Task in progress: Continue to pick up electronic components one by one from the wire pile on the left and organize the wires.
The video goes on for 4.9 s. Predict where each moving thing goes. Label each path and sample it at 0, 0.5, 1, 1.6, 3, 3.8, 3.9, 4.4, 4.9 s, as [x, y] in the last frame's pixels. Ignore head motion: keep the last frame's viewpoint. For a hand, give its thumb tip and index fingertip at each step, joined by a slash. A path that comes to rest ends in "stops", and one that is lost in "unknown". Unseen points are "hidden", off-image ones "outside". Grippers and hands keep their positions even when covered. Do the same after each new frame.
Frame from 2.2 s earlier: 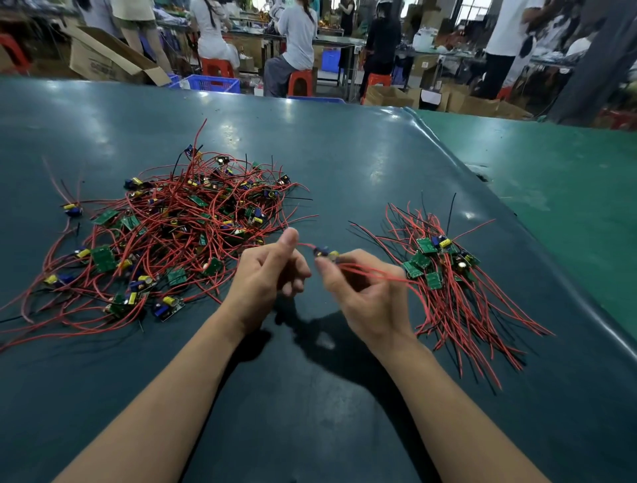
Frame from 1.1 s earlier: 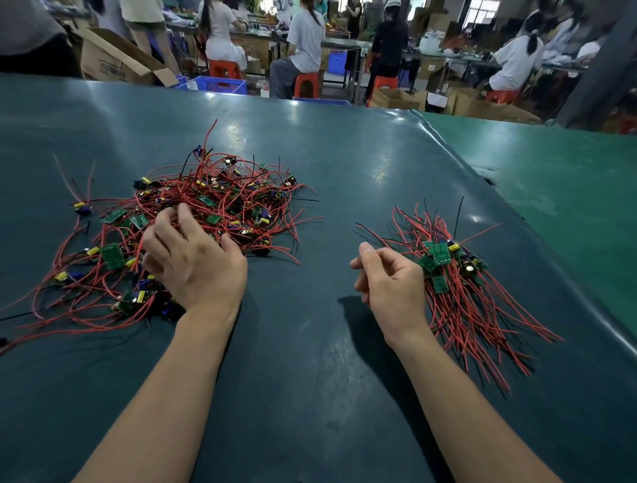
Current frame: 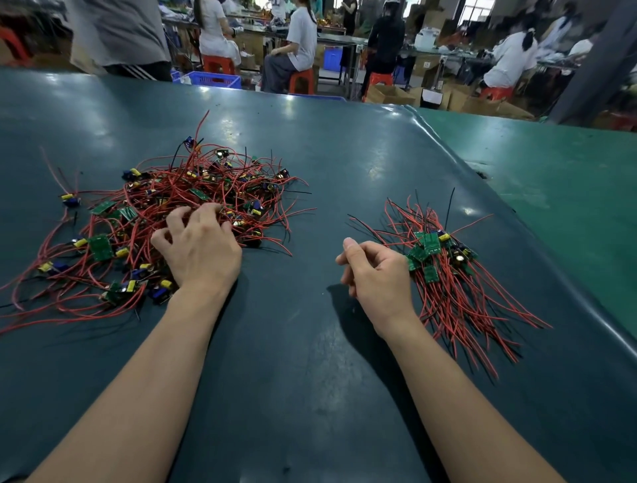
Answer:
small green circuit board with red wires: hidden [245, 225] [245, 204] [317, 243] [330, 243] [331, 247] [328, 243] [327, 243] [316, 233]
left hand: [223, 221]/[215, 210] [248, 225]/[239, 214] [250, 201]/[237, 188] [310, 232]/[312, 241] [321, 251]/[323, 241] [321, 254]/[328, 245] [320, 250]/[324, 242] [319, 250]/[323, 241] [311, 241]/[313, 233]
right hand: [348, 239]/[339, 264] [344, 240]/[338, 267] [344, 242]/[336, 264] [327, 247]/[324, 245] [342, 234]/[335, 240] [399, 219]/[394, 239] [402, 217]/[390, 232] [415, 217]/[400, 226] [398, 210]/[380, 221]

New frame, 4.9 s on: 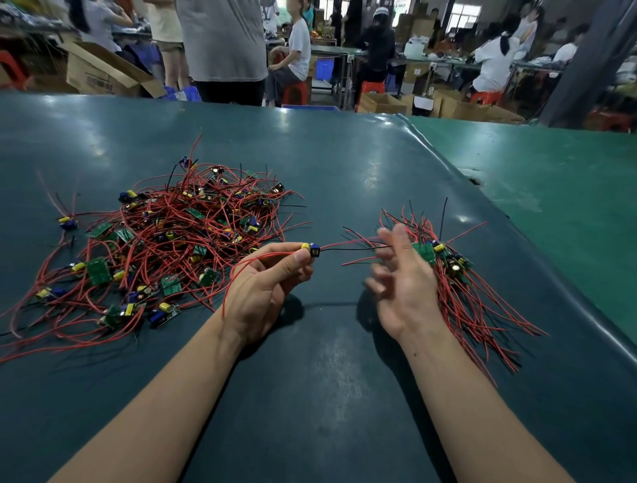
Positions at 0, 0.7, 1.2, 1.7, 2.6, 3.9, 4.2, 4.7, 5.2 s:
small green circuit board with red wires: [312, 250] [317, 251] [283, 257] [320, 289] [319, 294] [316, 313] [311, 311] [319, 296] [306, 289]
left hand: [306, 258]/[309, 251] [308, 260]/[312, 251] [281, 238]/[277, 246] [327, 267]/[333, 280] [335, 272]/[323, 286] [335, 296]/[328, 302] [326, 294]/[319, 300] [324, 276]/[329, 284] [324, 275]/[319, 281]
right hand: [392, 224]/[375, 235] [381, 234]/[371, 235] [374, 233]/[359, 235] [328, 259]/[314, 258] [327, 256]/[318, 268] [373, 235]/[384, 261] [377, 236]/[384, 255] [324, 260]/[311, 269] [410, 229]/[400, 234]

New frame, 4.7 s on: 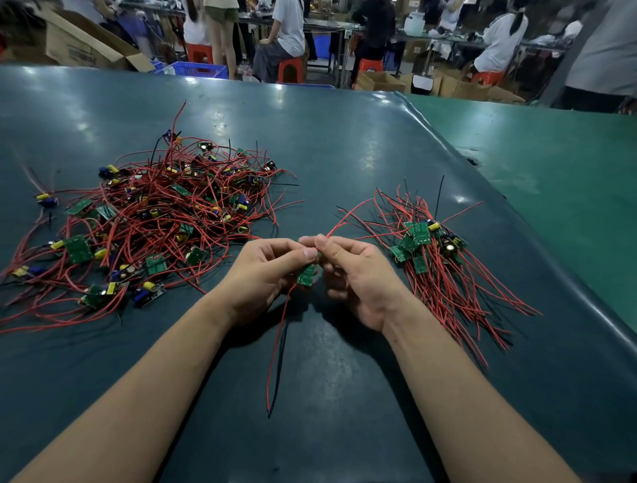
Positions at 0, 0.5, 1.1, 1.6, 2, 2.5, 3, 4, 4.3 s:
small green circuit board with red wires: [309, 275] [294, 267] [305, 253] [440, 196] [427, 224] stops
small green circuit board with red wires: hidden hidden hidden hidden hidden hidden [202, 216] [313, 229] [306, 228]
left hand: [314, 255]/[319, 263] [314, 253]/[308, 259] [285, 216]/[297, 227] [221, 199]/[238, 207] [233, 208]/[237, 218] [215, 235]/[206, 223] [195, 221]/[195, 200] [292, 237]/[286, 251] [315, 248]/[308, 234]
right hand: [314, 239]/[301, 247] [404, 207]/[394, 212] [309, 243]/[315, 250] [432, 204]/[444, 208] [431, 224]/[412, 231] [364, 218]/[351, 238] [358, 219]/[346, 244] [331, 227]/[332, 225] [327, 228]/[327, 226]

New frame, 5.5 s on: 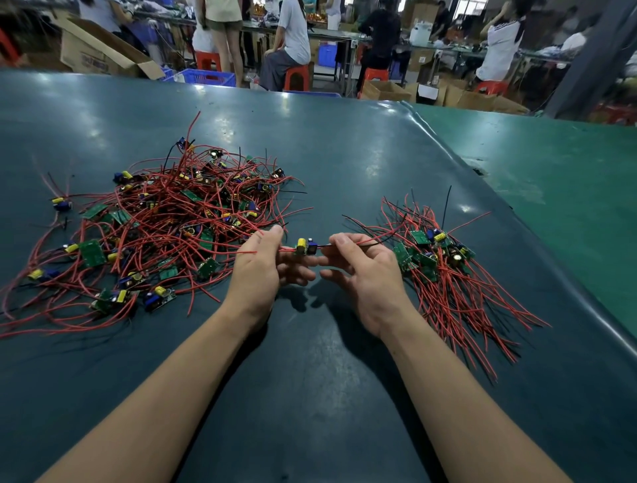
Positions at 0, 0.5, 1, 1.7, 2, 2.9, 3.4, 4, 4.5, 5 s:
small green circuit board with red wires: [307, 246] [320, 246] [328, 252] [330, 259] [327, 258] [322, 251] [320, 255] [302, 236] [311, 244] [323, 270]
left hand: [277, 227]/[284, 239] [317, 248]/[313, 246] [328, 256]/[321, 255] [331, 261]/[324, 263] [327, 260]/[322, 263] [319, 254]/[314, 255] [320, 255]/[312, 260] [308, 245]/[299, 234] [307, 240]/[315, 240] [325, 258]/[335, 268]
right hand: [334, 237]/[333, 239] [331, 239]/[333, 238] [335, 235]/[321, 248] [376, 234]/[360, 233] [391, 227]/[391, 211] [330, 238]/[322, 248] [392, 218]/[376, 235] [387, 227]/[375, 236] [360, 220]/[333, 252] [331, 251]/[312, 250]

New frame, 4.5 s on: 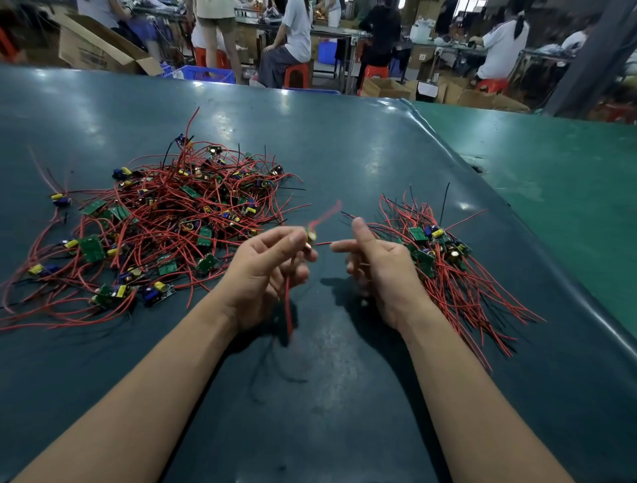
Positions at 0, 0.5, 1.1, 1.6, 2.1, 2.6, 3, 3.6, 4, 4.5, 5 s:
small green circuit board with red wires: [310, 240] [322, 266] [314, 284] [311, 292] [307, 293] [310, 296] [311, 273] [319, 283] [307, 259] [420, 209] hidden
left hand: [306, 235]/[313, 236] [324, 254]/[333, 264] [325, 272]/[307, 281] [322, 279]/[302, 282] [323, 284]/[303, 287] [324, 282]/[305, 291] [327, 264]/[306, 271] [327, 269]/[319, 282] [317, 249]/[315, 259] [265, 214]/[271, 226] [236, 239]/[224, 219]
right hand: [359, 216]/[331, 249] [329, 247]/[311, 246] [347, 229]/[348, 230] [360, 225]/[365, 233] [358, 222]/[377, 233] [373, 222]/[377, 227] [371, 214]/[359, 235] [328, 241]/[319, 252] [355, 217]/[342, 246] [399, 203]/[390, 223] [386, 218]/[366, 227]

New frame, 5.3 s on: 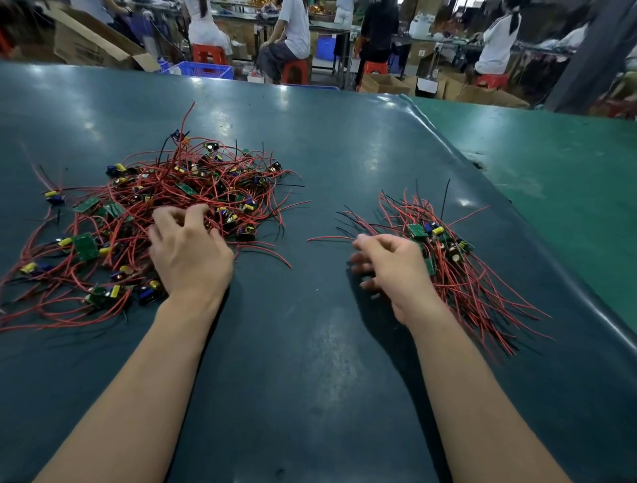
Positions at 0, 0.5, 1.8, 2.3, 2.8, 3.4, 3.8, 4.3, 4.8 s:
small green circuit board with red wires: hidden hidden [198, 228] [296, 222] [315, 243] stops
left hand: [212, 228]/[199, 206] [185, 231]/[178, 216] [197, 232]/[194, 212] [292, 229]/[289, 215] [305, 248]/[314, 238] [302, 242]/[305, 234] [308, 245]/[304, 229] [312, 251]/[298, 247] [310, 251]/[292, 248]
right hand: [357, 237]/[354, 250] [385, 237]/[378, 247] [343, 241]/[340, 254] [325, 235]/[314, 245] [310, 257]/[313, 230] [341, 231]/[340, 236] [332, 235]/[330, 228] [362, 218]/[346, 229] [389, 218]/[375, 221]

